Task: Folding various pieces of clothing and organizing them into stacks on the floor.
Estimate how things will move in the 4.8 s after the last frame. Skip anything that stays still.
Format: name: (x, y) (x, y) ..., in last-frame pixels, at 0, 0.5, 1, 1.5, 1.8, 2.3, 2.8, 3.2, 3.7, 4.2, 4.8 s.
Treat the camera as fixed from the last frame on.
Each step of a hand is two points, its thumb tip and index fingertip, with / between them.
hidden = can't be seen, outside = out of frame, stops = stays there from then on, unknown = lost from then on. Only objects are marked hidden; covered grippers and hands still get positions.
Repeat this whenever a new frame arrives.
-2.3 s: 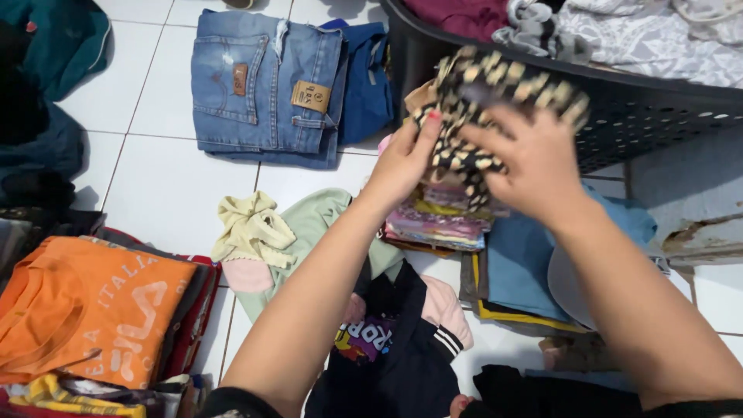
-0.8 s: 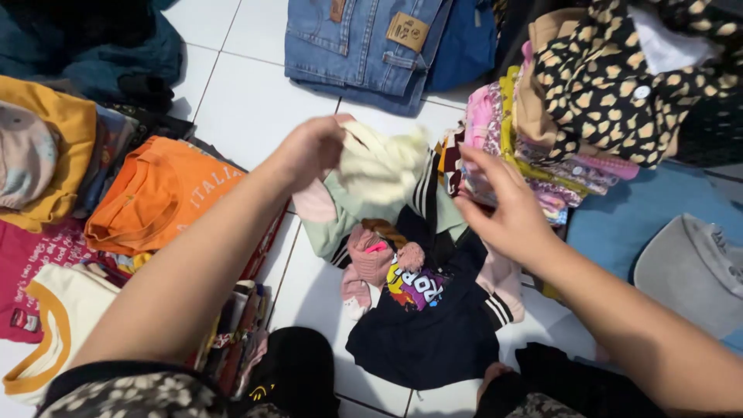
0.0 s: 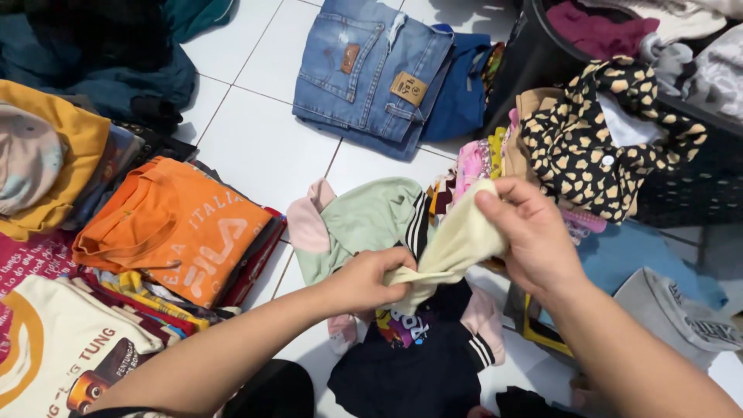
cream tank top: (459, 244) (375, 294) (370, 202) (368, 252) (370, 251) (374, 258) (380, 263) (351, 261) (329, 251) (603, 183) (634, 133)
left hand: (410, 290)/(413, 277) (365, 271)/(379, 254) (295, 216)/(305, 195) (323, 291)/(323, 279) (323, 277)/(320, 269) (355, 226)/(364, 216) (382, 256)/(386, 244) (351, 241)/(357, 243) (319, 234)/(343, 255) (594, 182)/(597, 180) (376, 232)/(376, 221)
right hand: (485, 198)/(480, 194) (421, 269)/(424, 252) (450, 216)/(462, 205) (421, 287)/(420, 274) (421, 287)/(421, 268) (425, 230)/(420, 219) (423, 253)/(429, 259) (405, 244)/(398, 242) (345, 274)/(347, 262) (661, 189)/(706, 134) (617, 166)/(614, 150)

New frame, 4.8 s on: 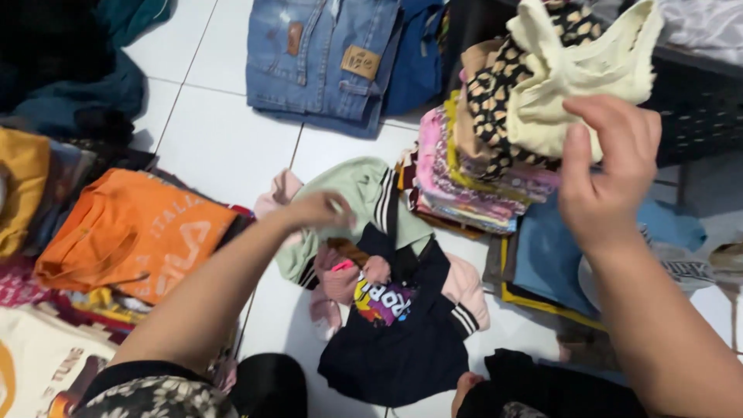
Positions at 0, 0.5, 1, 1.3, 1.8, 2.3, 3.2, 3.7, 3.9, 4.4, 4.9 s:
pink knit hat with bow: (342, 273) (344, 290) (399, 293) (362, 253) (395, 200) (429, 215) (545, 98) (537, 78) (547, 81) (556, 87) (556, 87)
navy Roblox T-shirt: (395, 331) (395, 331) (395, 331) (395, 331) (395, 331) (395, 331) (395, 331) (395, 331) (395, 331) (407, 315) (338, 242)
left hand: (348, 224)/(348, 213) (334, 289)/(349, 271) (356, 303)/(368, 251) (346, 253)/(351, 237) (362, 250)/(379, 211) (376, 274)/(395, 249) (424, 110)/(427, 87) (325, 200)/(322, 188) (351, 238)/(339, 238) (364, 328)/(378, 317) (212, 292)/(223, 255)
right hand: (563, 132)/(557, 115) (400, 290)/(389, 242) (396, 273)/(386, 265) (392, 289)/(370, 222) (397, 223)/(387, 199) (447, 211)/(427, 176) (594, 116)/(677, 95) (486, 114)/(495, 72) (519, 124)/(532, 87) (418, 270)/(388, 239) (441, 227)/(442, 213)

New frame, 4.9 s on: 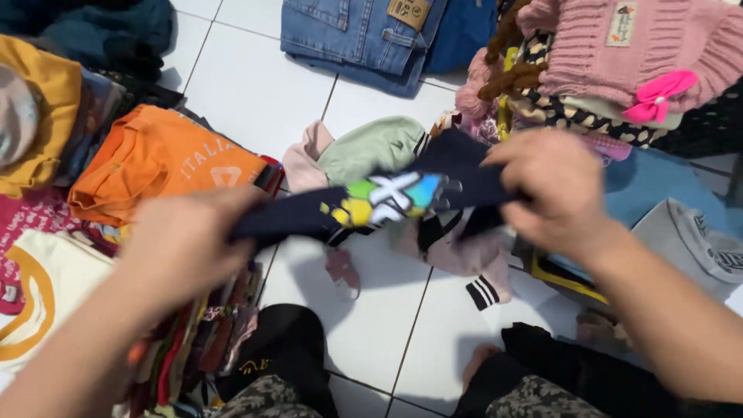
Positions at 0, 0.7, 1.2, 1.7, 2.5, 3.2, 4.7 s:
navy Roblox T-shirt: (383, 203) (357, 210) (361, 214) (363, 256) (354, 261) (357, 234) (358, 265)
left hand: (252, 241)/(265, 203) (290, 261)/(290, 236) (334, 182)/(313, 155) (286, 378)/(289, 376) (290, 386)/(289, 390) (279, 302)/(278, 286) (277, 266)/(300, 250)
right hand: (504, 196)/(512, 180) (450, 247)/(444, 231) (460, 254)/(463, 243) (502, 326)/(493, 319) (524, 321)/(503, 309) (495, 234)/(494, 240) (511, 239)/(505, 222)

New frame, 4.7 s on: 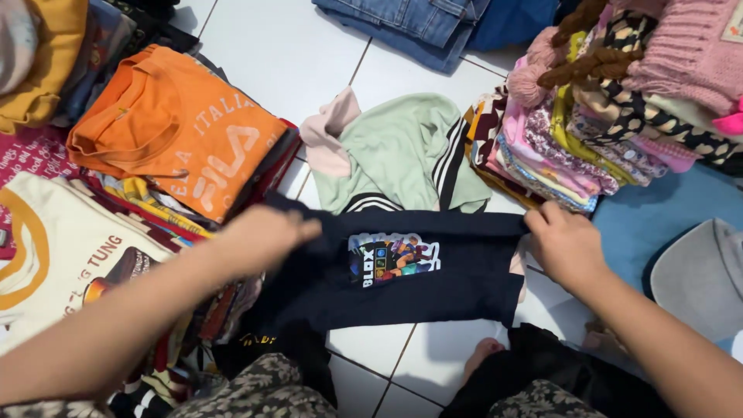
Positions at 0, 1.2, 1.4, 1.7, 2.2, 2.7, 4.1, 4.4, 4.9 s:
navy Roblox T-shirt: (395, 265) (404, 265) (402, 263) (401, 267) (362, 249) (429, 259) (396, 267) (383, 198) outside
left hand: (283, 245)/(308, 230) (304, 248)/(289, 233) (303, 264)/(285, 259) (317, 265)/(314, 258) (283, 254)/(291, 242) (380, 245)/(376, 207) (417, 290)/(431, 273) (368, 293)/(380, 249) (56, 143)/(91, 113)
right hand: (534, 240)/(531, 222) (518, 228)/(515, 204) (437, 242)/(436, 222) (433, 232)/(435, 226) (463, 296)/(458, 299) (490, 248)/(462, 254) (479, 278)/(403, 302) (438, 211)/(431, 174) (300, 68)/(239, 9)

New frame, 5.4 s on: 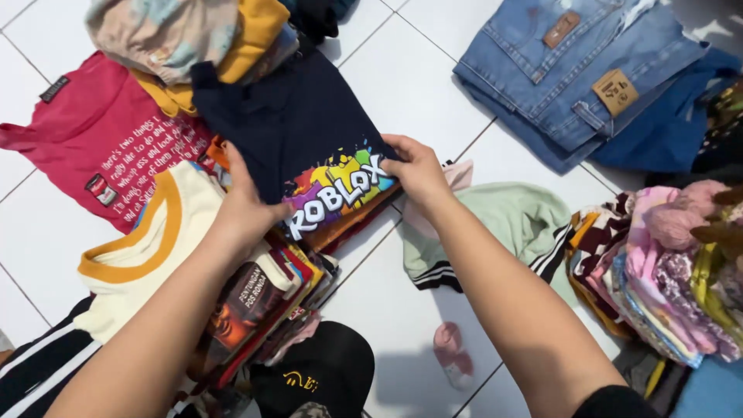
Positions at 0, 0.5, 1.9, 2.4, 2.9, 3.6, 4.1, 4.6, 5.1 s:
navy Roblox T-shirt: (302, 139) (327, 172) stops
mint green jacket with pink sleeves: (505, 232) (486, 241) (609, 204) (514, 206) (466, 207) (489, 261) (460, 314) (460, 314) (564, 259)
pink and white sock: (453, 354) (453, 354) (488, 328) hidden hidden (503, 408) outside outside outside
pink and white sock: (302, 327) (302, 327) (302, 327) (302, 327) (320, 332) (511, 386) outside outside outside
black cap: (319, 372) (319, 372) (319, 372) (319, 372) (319, 372) (319, 372) (359, 366) (409, 359) (475, 349)
left hand: (293, 208)/(226, 140) (321, 204)/(303, 137) (497, 35)/(496, 53) unknown
right hand: (381, 165)/(378, 138) (473, 141)/(478, 122) (497, 320)/(493, 308) (382, 352)/(381, 315) (334, 343)/(343, 333) (510, 406)/(516, 380) outside outside outside

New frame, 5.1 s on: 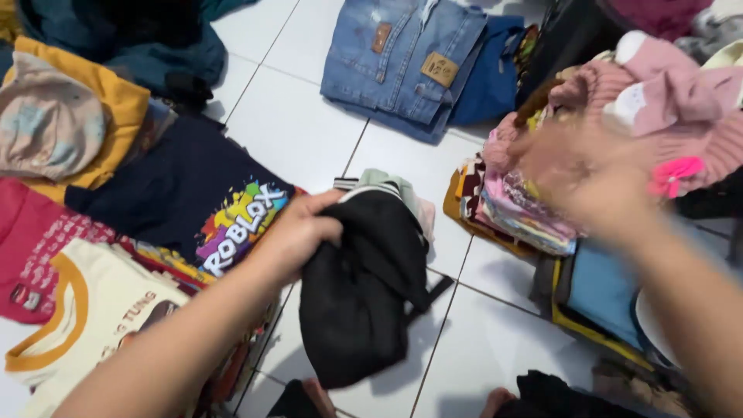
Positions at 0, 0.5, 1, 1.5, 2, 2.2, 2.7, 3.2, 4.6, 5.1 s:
mint green jacket with pink sleeves: (385, 192) (373, 233) (343, 214) (319, 211) (293, 277) (279, 283) (240, 204) (355, 192) (361, 248) (371, 251)
black cap: (360, 290) (445, 305) (451, 318) (451, 318) (451, 318) (451, 318) (451, 318) (451, 318) (466, 322) (491, 343)
left hand: (338, 237)/(364, 210) (366, 240)/(379, 223) (236, 153)/(265, 123) (210, 96)/(225, 56) (249, 295)/(254, 208) (231, 314)/(237, 229) (87, 187)/(74, 150) (245, 249)/(270, 217) (357, 268)/(322, 270) (349, 261)/(351, 235)
right hand: (537, 172)/(523, 148) (473, 304)/(452, 277) (487, 296)/(462, 265) (466, 416)/outside (456, 289)/(438, 272) (400, 258)/(378, 238) (556, 134)/(541, 109) (591, 331)/(569, 302) (482, 301)/(478, 262) (550, 348)/(515, 319)

